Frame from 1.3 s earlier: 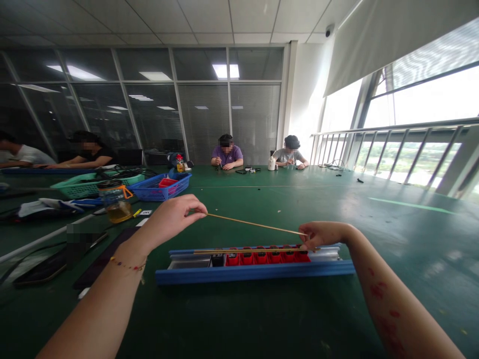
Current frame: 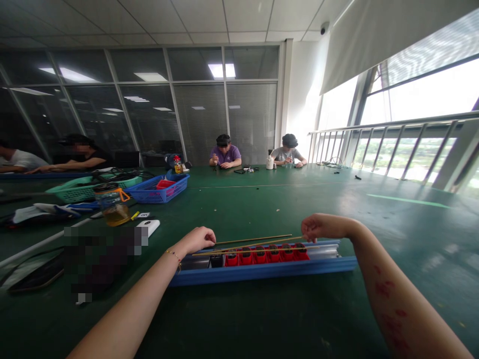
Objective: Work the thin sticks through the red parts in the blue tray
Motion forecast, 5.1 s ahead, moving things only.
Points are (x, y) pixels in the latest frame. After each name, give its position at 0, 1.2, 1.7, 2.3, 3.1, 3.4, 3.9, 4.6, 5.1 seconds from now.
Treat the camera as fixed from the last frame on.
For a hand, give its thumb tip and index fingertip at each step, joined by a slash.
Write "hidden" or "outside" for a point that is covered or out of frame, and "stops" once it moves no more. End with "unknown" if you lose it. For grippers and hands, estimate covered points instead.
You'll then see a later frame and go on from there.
thin brass-colored stick: (252, 239) (253, 239) (253, 239) (253, 239) (253, 239) (253, 239) (252, 240) (254, 229) (253, 226)
thin brass-colored stick: (249, 247) (250, 231) (252, 238) (255, 238) (255, 238) hidden hidden hidden hidden
thin brass-colored stick: (247, 251) (247, 251) (247, 251) (247, 250) (254, 229) (253, 235) (253, 234) (254, 233) hidden
left hand: (204, 237)/(204, 238) (204, 237)/(209, 229) (203, 236)/(207, 236) (203, 237)/(207, 236) (203, 236)/(203, 236) (203, 236)/(206, 232) (198, 237)/(204, 237) (207, 224)/(212, 224) (208, 223)/(212, 225)
right hand: (295, 233)/(295, 234) (276, 224)/(271, 223) (278, 227)/(271, 227) (293, 246)/(295, 242) (282, 222)/(282, 225) (278, 226)/(276, 228) (282, 232)/(277, 232) (281, 232)/(279, 231) (276, 222)/(277, 223)

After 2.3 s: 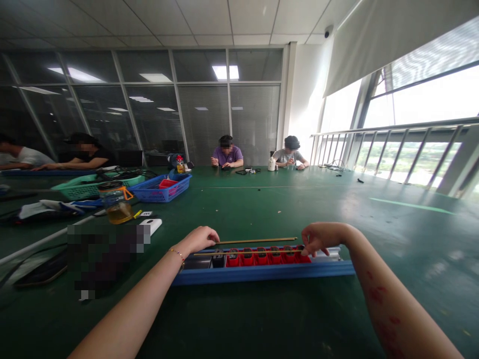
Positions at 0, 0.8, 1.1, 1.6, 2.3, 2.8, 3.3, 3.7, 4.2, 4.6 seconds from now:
thin brass-colored stick: (257, 240) (257, 240) (257, 240) (253, 242) (256, 230) (255, 228) (257, 235) (256, 246) stops
thin brass-colored stick: (249, 251) (256, 230) (254, 237) (255, 236) (256, 234) hidden hidden hidden hidden hidden
left hand: (205, 237)/(208, 236) (205, 236)/(205, 236) (205, 236)/(208, 232) (200, 237)/(206, 237) (209, 224)/(214, 224) (210, 223)/(214, 225) (209, 223)/(212, 223) (209, 234)/(209, 235) (211, 237)/(213, 244) (211, 235)/(211, 241)
right hand: (296, 248)/(297, 244) (284, 224)/(284, 227) (280, 229)/(278, 230) (283, 234)/(279, 234) (283, 235)/(281, 233) (278, 224)/(279, 224) (284, 220)/(289, 229) (282, 233)/(288, 238) (283, 236)/(286, 242) (284, 237)/(287, 243)

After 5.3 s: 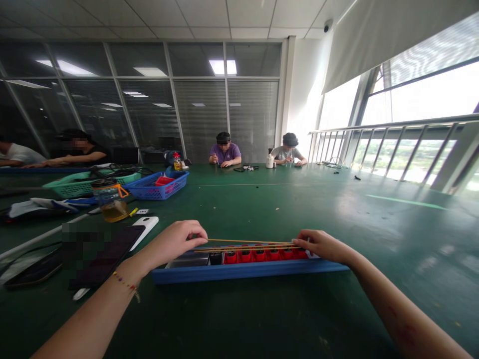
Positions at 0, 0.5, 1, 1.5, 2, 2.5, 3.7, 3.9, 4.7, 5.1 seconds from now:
thin brass-colored stick: (250, 241) (239, 222) (254, 235) (255, 236) (255, 236) (255, 236) (255, 236) (257, 237) (252, 236) (249, 232)
thin brass-colored stick: (247, 247) (248, 246) (251, 244) (277, 221) (257, 233) (256, 236) (256, 236) hidden hidden hidden
thin brass-colored stick: (245, 250) (245, 250) (245, 250) (245, 250) (245, 250) (245, 250) (268, 235) hidden hidden hidden
left hand: (196, 232)/(195, 235) (185, 208)/(184, 208) (204, 231)/(203, 232) (203, 233)/(203, 234) (207, 236)/(204, 235) (205, 234)/(203, 235) (205, 233)/(203, 234) (207, 235)/(203, 235) (198, 233)/(204, 233) (197, 231)/(201, 231)
right hand: (284, 235)/(287, 240) (291, 237)/(295, 244) (293, 233)/(297, 240) (312, 204)/(316, 216) (285, 223)/(286, 226) (288, 224)/(288, 229) (300, 222)/(311, 230) (286, 227)/(294, 230) (282, 230)/(276, 230) (278, 226)/(275, 226)

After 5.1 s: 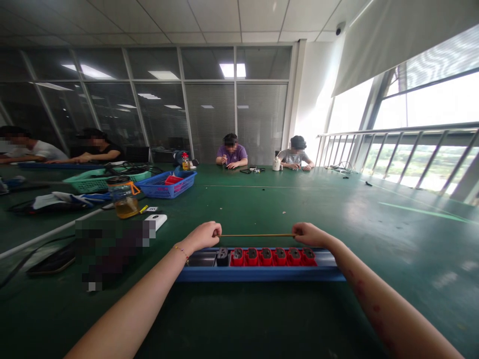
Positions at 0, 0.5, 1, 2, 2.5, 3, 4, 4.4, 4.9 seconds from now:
thin brass-colored stick: (257, 235) (264, 234) (264, 246) (263, 248) (264, 248) (262, 247) (252, 237) (260, 242) (260, 241)
thin brass-colored stick: hidden hidden hidden hidden hidden hidden (265, 244) (286, 236) (272, 238)
left hand: (205, 231)/(208, 232) (216, 223)/(215, 226) (217, 236)/(213, 239) (215, 242)/(212, 244) (214, 239)/(212, 242) (211, 237)/(211, 240) (203, 229)/(202, 232) (208, 233)/(209, 235) (214, 232)/(207, 237)
right hand: (287, 231)/(283, 231) (293, 230)/(289, 228) (292, 233)/(296, 239) (291, 241)/(294, 243) (292, 238)/(294, 245) (294, 238)/(295, 245) (307, 225)/(298, 226) (327, 218)/(319, 215) (304, 227)/(300, 224)

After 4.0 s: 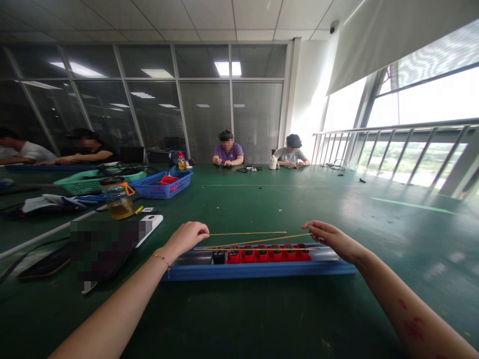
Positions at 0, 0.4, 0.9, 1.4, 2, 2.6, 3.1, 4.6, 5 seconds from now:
thin brass-colored stick: (246, 233) (254, 238) (254, 237) (254, 237) (254, 237) (254, 237) (254, 237) (251, 238) (254, 222)
thin brass-colored stick: (260, 240) (280, 232) (267, 235) (252, 236) (255, 237) (255, 237) (255, 237) hidden hidden
thin brass-colored stick: (251, 248) (251, 248) (251, 248) (251, 248) (249, 249) (245, 244) (257, 228) hidden hidden
left hand: (199, 228)/(198, 230) (205, 231)/(205, 233) (210, 230)/(203, 235) (205, 234)/(205, 234) (205, 232)/(205, 233) (205, 231)/(205, 234) (205, 229)/(206, 232) (199, 234)/(205, 234) (207, 220)/(210, 226)
right hand: (300, 221)/(292, 222) (320, 213)/(312, 211) (297, 223)/(294, 220) (280, 231)/(277, 229) (284, 237)/(289, 237) (284, 235)/(290, 238) (288, 219)/(295, 225) (280, 232)/(272, 231) (280, 216)/(275, 216)

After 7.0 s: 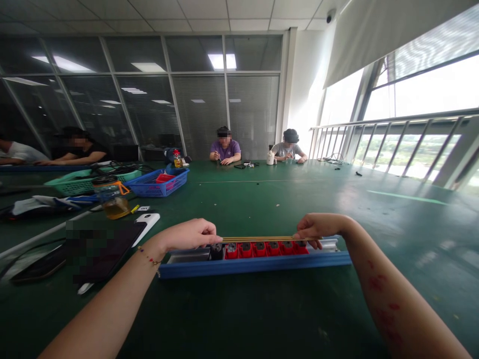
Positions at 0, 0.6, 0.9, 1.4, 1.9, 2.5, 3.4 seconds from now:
thin brass-colored stick: (257, 238) (257, 240) (254, 239) (252, 238) (246, 229) (244, 227) (251, 231)
thin brass-colored stick: hidden hidden hidden hidden (249, 241) (247, 238) (256, 229)
left hand: (211, 233)/(201, 240) (212, 239)/(204, 240) (207, 237)/(200, 241) (203, 234)/(199, 238) (192, 218)/(188, 220) (198, 222)/(196, 224) (203, 228)/(205, 230)
right hand: (287, 232)/(294, 240) (283, 233)/(282, 232) (283, 234)/(282, 234) (282, 231)/(282, 233) (283, 235)/(282, 233) (286, 227)/(286, 228) (286, 219)/(288, 221)

